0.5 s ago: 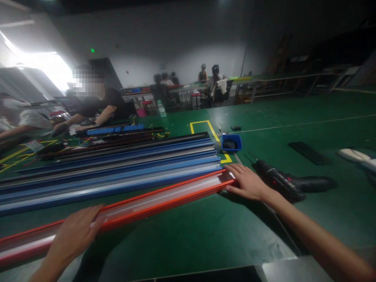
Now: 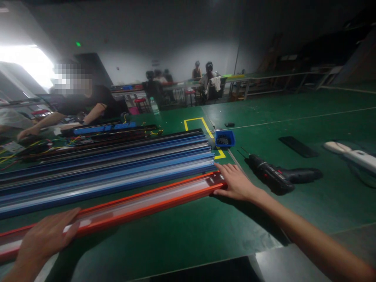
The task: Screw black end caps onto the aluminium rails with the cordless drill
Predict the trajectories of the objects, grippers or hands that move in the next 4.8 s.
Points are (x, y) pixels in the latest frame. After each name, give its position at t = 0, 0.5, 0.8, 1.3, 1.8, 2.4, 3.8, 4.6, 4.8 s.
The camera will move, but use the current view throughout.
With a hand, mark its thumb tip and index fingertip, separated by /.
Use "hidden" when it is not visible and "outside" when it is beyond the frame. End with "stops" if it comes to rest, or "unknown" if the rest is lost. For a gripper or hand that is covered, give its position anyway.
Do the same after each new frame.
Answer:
orange-edged aluminium rail: (109, 215) (104, 214) (93, 214) (114, 207) (112, 205) (108, 208) hidden (118, 211) (115, 211)
right hand: (214, 191)/(213, 164) (202, 194)/(201, 177) (196, 193)/(196, 177) (195, 192)/(198, 175) (194, 188)/(198, 173) (193, 191)/(197, 174) (219, 176)/(203, 155) (223, 143)/(224, 143) (224, 140)/(225, 141)

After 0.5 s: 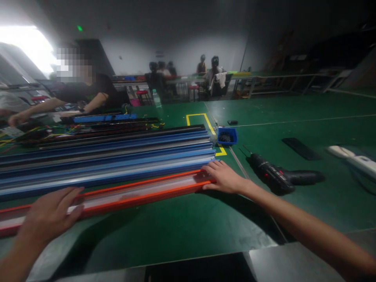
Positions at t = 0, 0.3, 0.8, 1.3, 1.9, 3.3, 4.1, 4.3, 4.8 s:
orange-edged aluminium rail: (103, 202) (91, 202) (111, 198) (110, 196) (106, 199) hidden (116, 202) (114, 201) (111, 201)
left hand: (82, 200)/(85, 190) (200, 252)/(211, 244) (150, 171)/(146, 176) (140, 172)/(135, 173) (155, 172)/(153, 171) unknown
right hand: (201, 189)/(201, 172) (195, 188)/(196, 172) (195, 186)/(198, 170) (194, 183)/(198, 169) (192, 186)/(197, 170) (223, 171)/(209, 148) (226, 140)/(226, 140) (227, 136)/(227, 138) (228, 130)/(230, 134)

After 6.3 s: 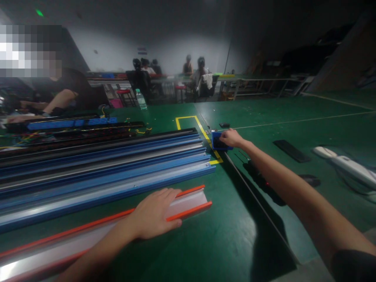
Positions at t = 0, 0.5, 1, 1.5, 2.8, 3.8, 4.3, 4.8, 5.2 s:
orange-edged aluminium rail: (97, 237) (98, 236) (99, 235) (98, 235) (100, 237) (64, 253) (59, 257) (69, 250) (70, 249)
black end cap: hidden hidden hidden hidden (226, 141) (213, 176) (214, 181) (212, 186) (212, 191)
right hand: (220, 138)/(222, 141) (224, 141)/(222, 140) (227, 146)/(224, 142) (229, 146)/(227, 141) (230, 139)/(225, 138) (215, 171)/(215, 170) (219, 176)/(218, 175) (221, 187)/(217, 185) (221, 198)/(217, 193)

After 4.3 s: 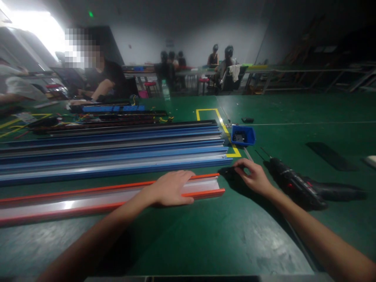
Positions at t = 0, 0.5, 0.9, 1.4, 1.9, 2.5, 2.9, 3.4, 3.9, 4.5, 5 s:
orange-edged aluminium rail: (106, 201) (112, 198) (113, 198) (117, 196) (121, 197) (125, 198) (128, 198) (127, 198) (117, 197) stops
black end cap: (230, 172) (227, 177) (226, 180) (226, 180) (230, 177) (239, 168) (230, 188) (223, 193) (206, 186) (203, 188) (208, 185)
left hand: (194, 202)/(195, 176) (194, 202)/(195, 176) (194, 203)/(196, 177) (194, 204)/(195, 177) (190, 202)/(195, 178) (190, 201)/(194, 181) (188, 204)/(192, 182) (179, 206)/(184, 187) (167, 205)/(178, 185) stops
right hand: (235, 168)/(234, 167) (236, 179)/(233, 176) (236, 188)/(231, 183) (235, 188)/(232, 184) (237, 184)/(232, 182) (244, 164)/(240, 164) (232, 184)/(231, 184) (232, 190)/(222, 188) (212, 185)/(205, 181) (210, 193)/(200, 183) (214, 186)/(208, 182)

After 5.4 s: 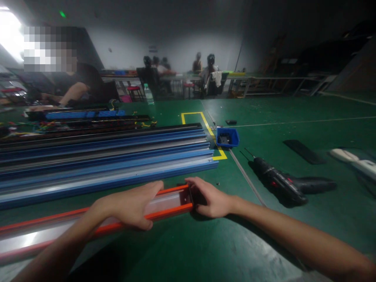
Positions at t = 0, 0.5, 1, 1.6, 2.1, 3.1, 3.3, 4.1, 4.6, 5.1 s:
orange-edged aluminium rail: (81, 220) (86, 223) (87, 225) (83, 225) (81, 223) (77, 223) (76, 223) (69, 227) (70, 230) (76, 228)
left hand: (149, 225)/(162, 196) (172, 221)/(180, 184) (181, 215)/(195, 200) stops
right hand: (198, 209)/(185, 180) (189, 221)/(181, 188) (209, 176)/(201, 168) (225, 137)/(224, 136) (223, 137)/(223, 138) stops

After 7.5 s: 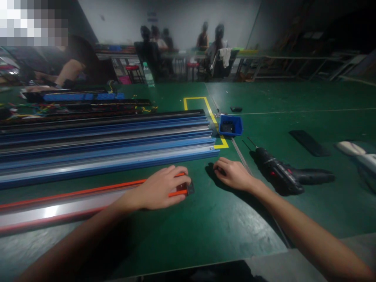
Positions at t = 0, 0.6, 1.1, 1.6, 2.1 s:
orange-edged aluminium rail: (88, 203) (92, 202) (95, 203) (81, 205) (80, 209)
right hand: (218, 172)/(215, 171) (214, 179)/(212, 180) (223, 167)/(218, 166) (302, 185)/(283, 163) (297, 182)/(287, 174)

